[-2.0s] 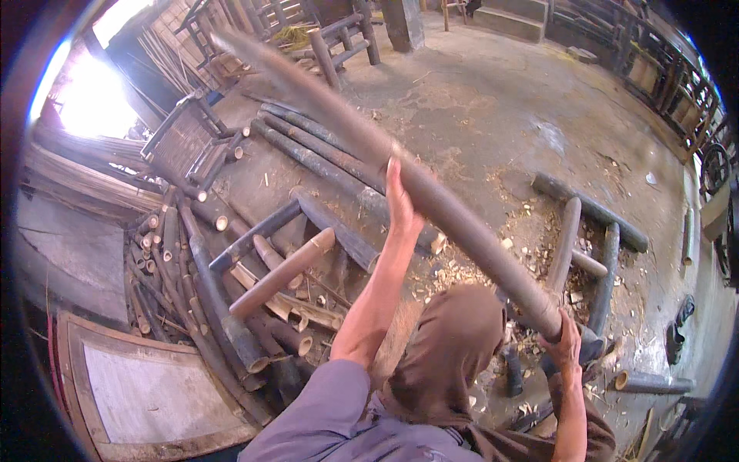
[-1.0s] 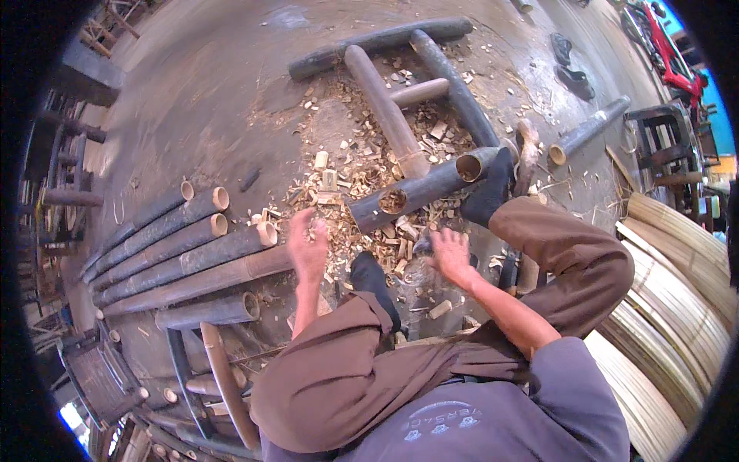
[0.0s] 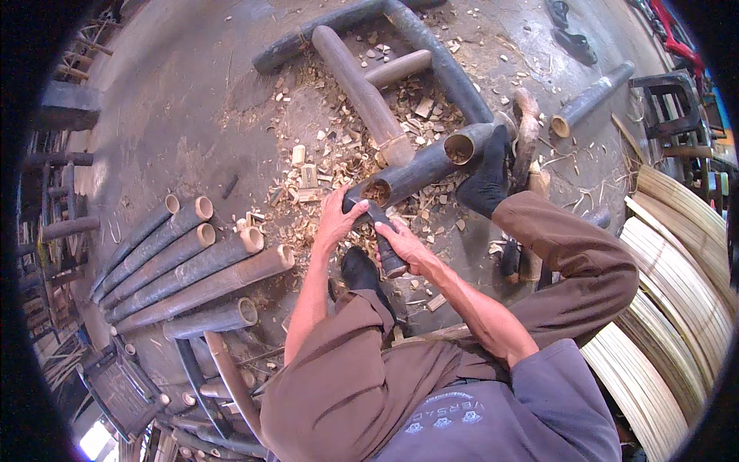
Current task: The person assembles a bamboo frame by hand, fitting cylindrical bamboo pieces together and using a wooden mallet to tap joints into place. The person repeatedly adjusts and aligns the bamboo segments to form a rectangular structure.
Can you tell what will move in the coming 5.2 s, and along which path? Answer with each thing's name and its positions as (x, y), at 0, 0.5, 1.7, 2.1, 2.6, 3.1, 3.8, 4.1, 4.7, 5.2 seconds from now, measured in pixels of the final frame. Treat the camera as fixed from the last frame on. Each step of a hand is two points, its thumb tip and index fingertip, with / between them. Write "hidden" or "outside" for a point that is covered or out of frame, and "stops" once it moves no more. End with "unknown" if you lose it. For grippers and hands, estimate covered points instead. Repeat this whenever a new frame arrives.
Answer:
curved knife with black handle: (385, 237) (370, 214) (402, 224) (358, 240) (367, 243) (419, 221) (419, 185) (426, 196) (412, 222) (383, 238)
left hand: (366, 205)/(344, 187) (368, 190)/(350, 186) (351, 182)/(347, 180) unknown
right hand: (376, 223)/(377, 228) (364, 210)/(372, 212) (398, 201)/(397, 203) (364, 221)/(356, 233) (364, 229)/(360, 240) (430, 238)/(433, 215) (446, 193)/(441, 180) (440, 208)/(433, 195) (409, 229)/(412, 218) (380, 228)/(382, 230)

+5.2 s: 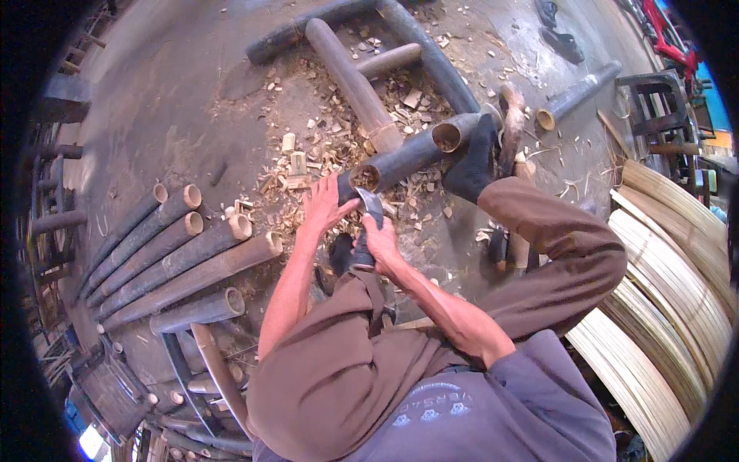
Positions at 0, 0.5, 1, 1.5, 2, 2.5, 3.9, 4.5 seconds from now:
bamboo frame with crossbars: (388, 60) (388, 60) (390, 55) (399, 49) (481, 77) (513, 124) (307, 88) (333, 76)
curved knife with black handle: (369, 225) (431, 227) (429, 242) stops
left hand: (352, 201)/(334, 175) (330, 147)/(321, 138) (359, 215)/(339, 174) (357, 215)/(342, 180) (226, 157)/(239, 134) (451, 286)/(351, 36) (337, 220)/(346, 203) (373, 175)/(390, 175)
right hand: (367, 215)/(368, 218) (428, 231)/(439, 229) (363, 66)/(370, 65) (364, 51)/(374, 56) (449, 79)/(442, 74) (498, 105)/(495, 99) (343, 97)/(314, 73) (404, 178)/(374, 142)

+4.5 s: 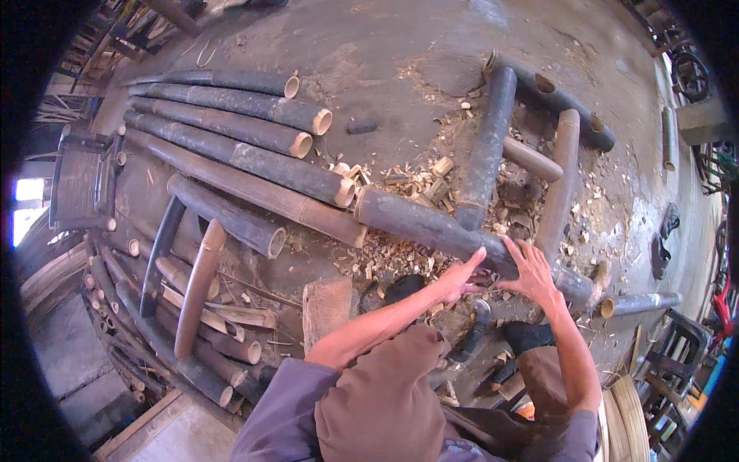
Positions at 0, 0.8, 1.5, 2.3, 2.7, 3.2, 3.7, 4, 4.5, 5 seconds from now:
bamboo frame with crossbars: (532, 159) (530, 162) (521, 182) stops
black and red tape measure: hidden hidden hidden hidden hidden hidden (381, 270) (512, 240) (577, 213) (608, 165)
left hand: (488, 256)/(493, 264) (358, 227)/(333, 192) (413, 269)/(420, 226) (356, 285)/(347, 268) (323, 311)/(316, 298) (318, 316)/(315, 307) (384, 256)/(390, 251) (507, 237)/(513, 246) (550, 209)/(556, 189) (529, 111)/(542, 96)
right hand: (506, 279)/(512, 235) (500, 276)/(508, 236) (477, 295)/(487, 256) (444, 320)/(450, 317) (456, 308)/(463, 306) (470, 304)/(472, 301) (463, 279)/(464, 257) (510, 247)/(518, 223) (570, 221)/(576, 204) (602, 168)/(608, 155)

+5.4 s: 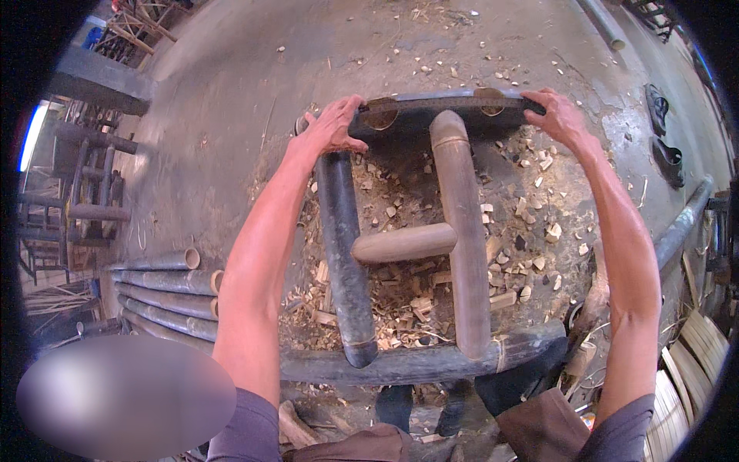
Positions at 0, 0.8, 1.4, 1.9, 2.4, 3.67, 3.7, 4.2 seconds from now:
black and red tape measure: (535, 107) (549, 106) (546, 106) (589, 159) (584, 324) (573, 326) stops
left hand: (361, 150)/(359, 107) (352, 146)/(350, 96) (351, 145)/(349, 98) (357, 192)/(363, 173) (404, 344)/(403, 329) (407, 348)/(411, 330) (408, 348)/(411, 330) (408, 345)/(408, 324)
right hand: (529, 114)/(524, 92) (543, 111)/(536, 94) (537, 109)/(536, 96) (578, 165)/(581, 154) (572, 304)/(577, 288) (561, 312)/(567, 297) stops

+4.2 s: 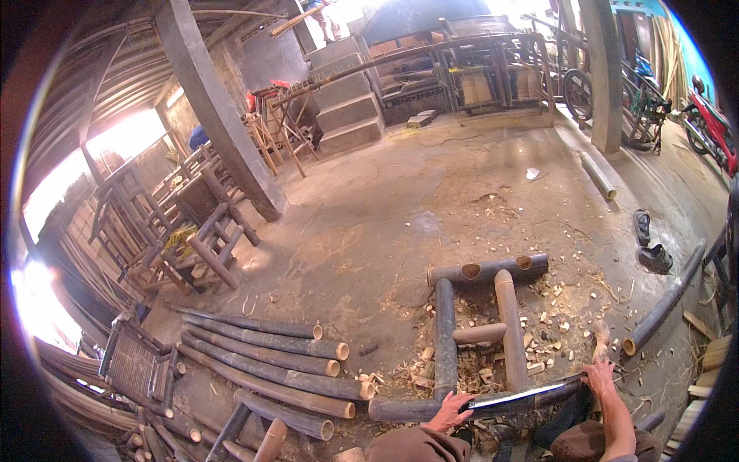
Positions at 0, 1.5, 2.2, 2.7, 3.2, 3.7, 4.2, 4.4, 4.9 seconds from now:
curved knife with black handle: (504, 447) (504, 447) (504, 447) (504, 447) (504, 447) (503, 439) (478, 423) (472, 425) (479, 432)
black and red tape measure: (587, 377) (585, 374) (570, 348) (567, 347) (562, 360) stops
left hand: (471, 411)/(474, 396) (465, 408)/(459, 395) (470, 407)/(463, 394) (468, 416)/(463, 404) (469, 403)/(462, 392) stops
right hand: (582, 382)/(583, 373) (587, 381)/(588, 370) (568, 346)/(572, 326) (567, 342)/(572, 330) (507, 436)/(525, 428) (494, 455)/(515, 440) (475, 418)/(487, 406) (469, 421)/(479, 408) (471, 423)/(479, 420)

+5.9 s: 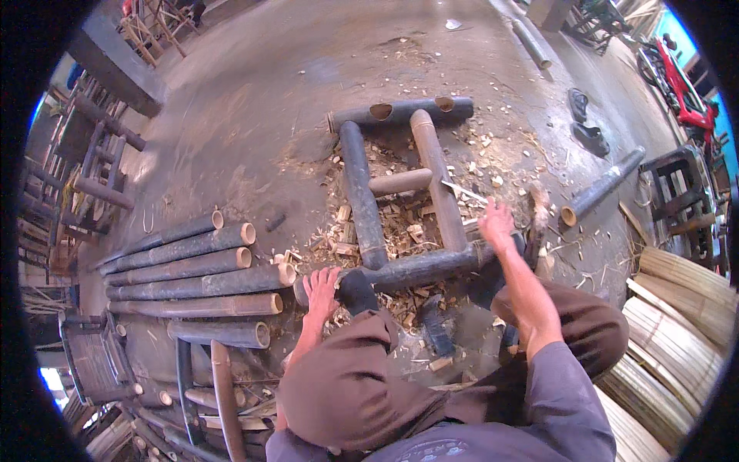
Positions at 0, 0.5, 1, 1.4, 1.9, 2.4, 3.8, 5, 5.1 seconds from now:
black and red tape measure: (494, 210) (501, 199) (499, 192) (504, 202) (504, 202) (504, 202) (504, 202) hidden hidden
long dark mottled bamboo pole: (177, 249) (177, 249) (177, 249) (177, 249) (177, 249) (177, 249) (180, 254) (323, 224) (335, 217)
left hand: (336, 304)/(337, 269) (323, 303)/(328, 265) (326, 305)/(329, 269) (338, 289)/(337, 259) (326, 296)/(305, 282) (299, 274)/(274, 268) (267, 237)/(267, 235) (320, 248)/(321, 210) (346, 241)/(350, 200)
right hand: (482, 220)/(493, 197) (494, 209)/(502, 188) (494, 196)/(502, 182) (446, 227)/(449, 213) (433, 252)/(434, 237) (435, 253)/(436, 238) (403, 254)/(405, 244) (586, 209)/(581, 207) (502, 230)/(506, 216)

